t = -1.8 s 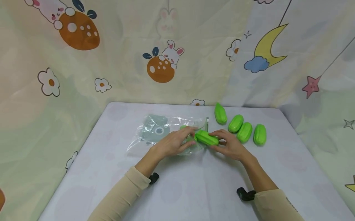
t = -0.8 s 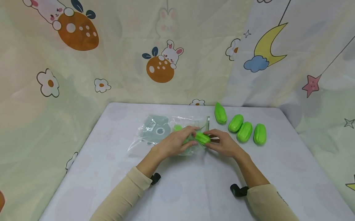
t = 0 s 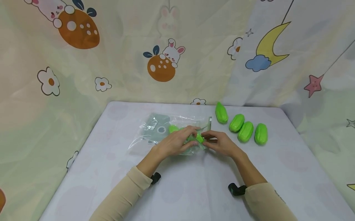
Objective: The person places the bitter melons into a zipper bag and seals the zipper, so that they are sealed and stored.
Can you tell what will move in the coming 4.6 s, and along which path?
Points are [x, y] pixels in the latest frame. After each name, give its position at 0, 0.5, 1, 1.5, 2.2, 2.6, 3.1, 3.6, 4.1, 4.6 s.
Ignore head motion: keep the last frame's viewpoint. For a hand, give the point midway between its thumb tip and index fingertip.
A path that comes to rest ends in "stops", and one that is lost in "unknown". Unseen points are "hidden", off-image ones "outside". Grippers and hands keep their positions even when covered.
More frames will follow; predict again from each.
green bitter melon: [261, 134] [261, 134] [261, 134] [261, 134] [262, 133] [261, 134] [262, 134] [264, 134] [261, 128] [253, 127]
right hand: [205, 140] [219, 131] [234, 130] [255, 129] [260, 131] [261, 133] [261, 137] [264, 137] [262, 130] [253, 130]

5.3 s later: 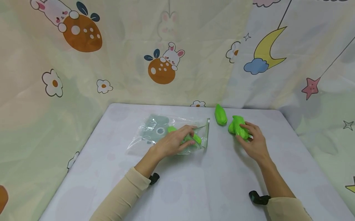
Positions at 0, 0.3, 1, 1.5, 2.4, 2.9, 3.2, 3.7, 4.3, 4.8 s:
green bitter melon: [240, 127] [235, 129] [228, 131] [221, 135] [211, 136] [208, 137] [206, 138] [203, 138] [200, 139] [199, 139]
right hand: [241, 131] [236, 133] [228, 135] [223, 139] [212, 140] [210, 139] [210, 140] [207, 143] stops

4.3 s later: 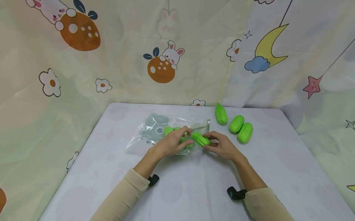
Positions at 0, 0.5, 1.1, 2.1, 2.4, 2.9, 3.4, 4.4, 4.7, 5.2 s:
green bitter melon: [245, 133] [245, 133] [245, 133] [245, 133] [245, 133] [244, 132] [245, 132] [250, 130] [250, 125] [240, 122]
right hand: [205, 143] [205, 143] [207, 141] [227, 133] [231, 132] [239, 130] [242, 132] [251, 132] [250, 128] [241, 125]

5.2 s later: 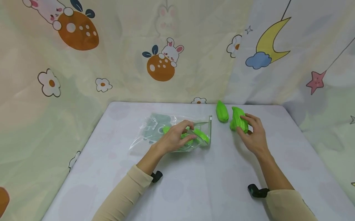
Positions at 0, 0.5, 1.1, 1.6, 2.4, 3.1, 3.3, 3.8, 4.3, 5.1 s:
green bitter melon: [240, 120] [228, 126] [221, 131] [215, 131] [208, 133] [204, 133] [203, 133] [203, 134] [201, 135] [200, 137]
right hand: [242, 122] [231, 129] [226, 133] [220, 133] [212, 136] [209, 137] [208, 138] [208, 139] [207, 139] [222, 126]

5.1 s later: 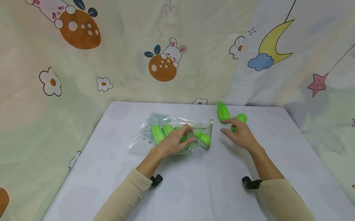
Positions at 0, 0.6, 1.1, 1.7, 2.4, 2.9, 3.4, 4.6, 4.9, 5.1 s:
green bitter melon: [240, 121] [240, 121] [240, 121] [239, 123] [240, 125] [238, 125] [232, 125] [222, 133] [223, 136] [221, 136]
left hand: [196, 136] [196, 142] [194, 144] [194, 141] [196, 141] [196, 140] [196, 138] stops
right hand: [224, 127] [235, 120] [238, 117] [238, 124] [240, 126] [237, 126] [234, 126] [225, 135] stops

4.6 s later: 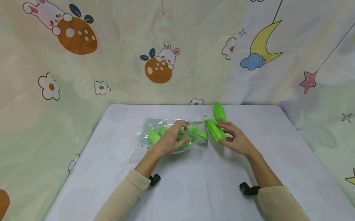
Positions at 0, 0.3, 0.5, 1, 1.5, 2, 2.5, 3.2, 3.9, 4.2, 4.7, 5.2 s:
green bitter melon: [216, 131] [217, 134] [215, 134] [211, 133] [206, 134] [205, 133] [202, 134] [200, 134] stops
right hand: [220, 133] [221, 135] [219, 135] [215, 136] [210, 137] [209, 138] [207, 137] [207, 138] [208, 135] [211, 128] [215, 120] [218, 115]

